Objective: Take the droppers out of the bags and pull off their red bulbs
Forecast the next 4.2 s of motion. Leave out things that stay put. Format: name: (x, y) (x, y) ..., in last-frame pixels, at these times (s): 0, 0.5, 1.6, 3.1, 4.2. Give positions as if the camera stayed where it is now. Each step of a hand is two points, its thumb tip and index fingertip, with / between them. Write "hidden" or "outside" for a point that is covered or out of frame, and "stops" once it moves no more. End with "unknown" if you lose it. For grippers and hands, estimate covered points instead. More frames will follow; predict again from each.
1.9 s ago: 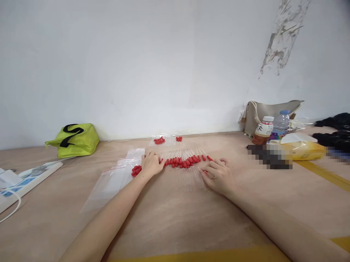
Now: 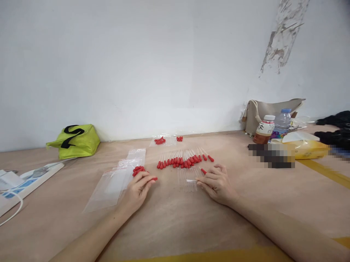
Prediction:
red dropper bulb: (154, 179) (140, 158) (126, 161) hidden hidden
clear dropper tube: (192, 181) (180, 176) (176, 185) hidden hidden
red dropper bulb: (159, 165) (159, 165) (159, 165) (169, 176) (173, 182)
clear dropper tube: (162, 156) (162, 156) (162, 156) (180, 167) (184, 182)
left hand: (156, 184)/(160, 183) (139, 159)/(136, 156) (134, 159)/(133, 160) (165, 177)/(166, 181) (173, 184)/(174, 182)
right hand: (200, 183)/(197, 183) (181, 169)/(178, 170) (173, 177)/(176, 172) (207, 171)/(202, 171) (190, 183)/(187, 180)

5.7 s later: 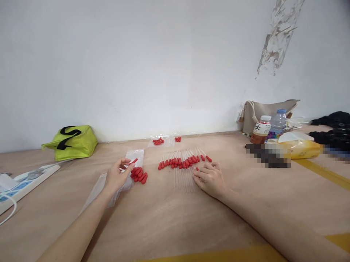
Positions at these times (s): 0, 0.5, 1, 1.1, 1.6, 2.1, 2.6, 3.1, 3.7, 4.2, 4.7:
red dropper bulb: (134, 162) (135, 162) (132, 169) (132, 168) hidden hidden hidden hidden hidden hidden hidden
red dropper bulb: (160, 167) (160, 167) (160, 167) (160, 167) (160, 167) (156, 169) (170, 184) (170, 190) (172, 194) (163, 182) (129, 161)
clear dropper tube: (164, 157) (164, 157) (164, 157) (164, 157) (164, 157) (163, 159) (181, 184) (178, 189) (180, 192) (190, 173) (174, 181)
left hand: (134, 164)/(130, 162) (134, 164)/(131, 163) (130, 164)/(131, 167) (128, 163)/(130, 167) (162, 171)/(157, 168) (153, 174)/(152, 174) (163, 186)/(165, 184) (170, 191)/(170, 193) (169, 196)/(171, 198) (159, 185)/(165, 180) (128, 164)/(125, 161)
right hand: (196, 174)/(194, 175) (193, 185)/(193, 179) (192, 184)/(194, 179) (193, 183)/(194, 179) (205, 167)/(204, 171) (203, 169)/(200, 163) (184, 183)/(182, 180) (184, 186)/(184, 188) (185, 191)/(189, 194) (195, 174)/(193, 174) (172, 173)/(173, 177)

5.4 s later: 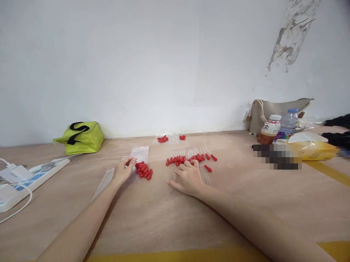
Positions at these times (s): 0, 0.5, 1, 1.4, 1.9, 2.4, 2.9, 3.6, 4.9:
red dropper bulb: (168, 162) (168, 162) (166, 160) (168, 181) (172, 181) (174, 186) (176, 191) (161, 172) (135, 160)
clear dropper tube: hidden (170, 153) (169, 153) (179, 191) (184, 181) (182, 186) (184, 190) (186, 173) hidden
left hand: (136, 159)/(137, 161) (156, 163)/(155, 163) (167, 161)/(162, 164) (162, 179)/(165, 179) (167, 183)/(169, 182) (175, 188)/(175, 188) (173, 191)/(175, 194) (159, 179)/(166, 172) (143, 159)/(140, 161)
right hand: (169, 182)/(176, 175) (207, 169)/(206, 171) (210, 168)/(209, 170) (197, 175)/(194, 163) (189, 181)/(186, 177) (187, 185)/(185, 185) (190, 188)/(190, 190) (190, 171)/(187, 171) (195, 179)/(196, 172)

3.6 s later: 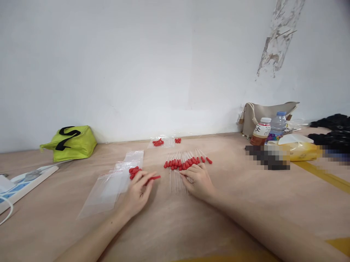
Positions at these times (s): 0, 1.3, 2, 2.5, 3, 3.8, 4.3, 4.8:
red dropper bulb: (155, 178) (129, 165) hidden hidden hidden hidden hidden hidden
red dropper bulb: (166, 164) (166, 164) (164, 164) (158, 181) (165, 192) (170, 202) (144, 170) (132, 161)
clear dropper tube: hidden (168, 156) (167, 156) (172, 171) (177, 191) (179, 200) (186, 177) (168, 180)
left hand: (154, 184)/(160, 177) (137, 163)/(134, 166) (165, 166)/(163, 167) (154, 185)/(155, 184) (162, 196)/(166, 189) (166, 201)/(166, 205) (141, 174)/(146, 167) (133, 161)/(130, 159)
right hand: (184, 175)/(181, 176) (190, 183)/(191, 176) (204, 169)/(203, 172) (194, 181)/(190, 168) (183, 189)/(180, 188) (188, 198)/(188, 199) (193, 180)/(189, 180) (165, 179)/(166, 178)

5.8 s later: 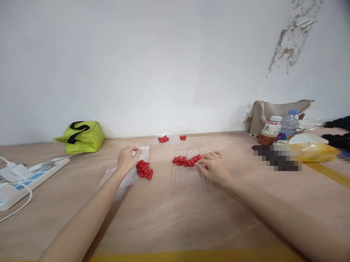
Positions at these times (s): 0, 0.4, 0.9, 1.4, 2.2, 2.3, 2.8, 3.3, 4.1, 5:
red dropper bulb: (174, 160) (174, 160) (176, 157) (170, 168) (173, 190) (174, 193) (170, 193) (141, 150) (136, 160) hidden
clear dropper tube: hidden hidden (179, 152) (182, 162) (181, 189) (182, 192) (187, 191) (179, 169) (171, 180) hidden
left hand: (141, 150)/(140, 153) (177, 161)/(178, 158) (177, 160)/(180, 158) (164, 170)/(165, 167) (175, 193)/(176, 192) (174, 195)/(175, 196) (167, 194)/(170, 196) (141, 152)/(140, 147) (140, 154)/(139, 159) (170, 160)/(172, 159)
right hand: (198, 163)/(198, 166) (210, 165)/(208, 166) (209, 166)/(207, 167) (205, 168)/(201, 163) (189, 190)/(186, 190) (190, 190)/(188, 191) (200, 186)/(198, 189) (179, 168)/(177, 169) (162, 197)/(171, 186) (203, 173)/(204, 177)

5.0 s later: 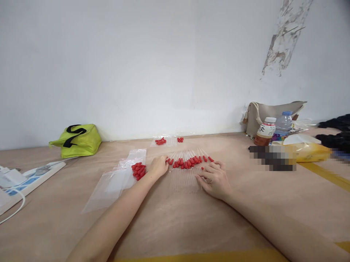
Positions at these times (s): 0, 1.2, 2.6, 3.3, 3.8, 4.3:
red dropper bulb: (168, 161) (169, 197) (141, 168) hidden hidden hidden
clear dropper tube: (172, 154) (180, 196) hidden hidden hidden hidden
dropper with red bulb: hidden (173, 162) (173, 162) (173, 162) (173, 158) (173, 188)
left hand: (167, 162)/(169, 161) (166, 199)/(169, 200) (147, 171)/(144, 171) (159, 165)/(156, 166) (173, 157)/(168, 164) (166, 190)/(165, 190)
right hand: (199, 175)/(200, 179) (193, 193)/(191, 196) (194, 187)/(196, 180) (204, 170)/(205, 176) (208, 167)/(207, 170) (189, 192)/(185, 178)

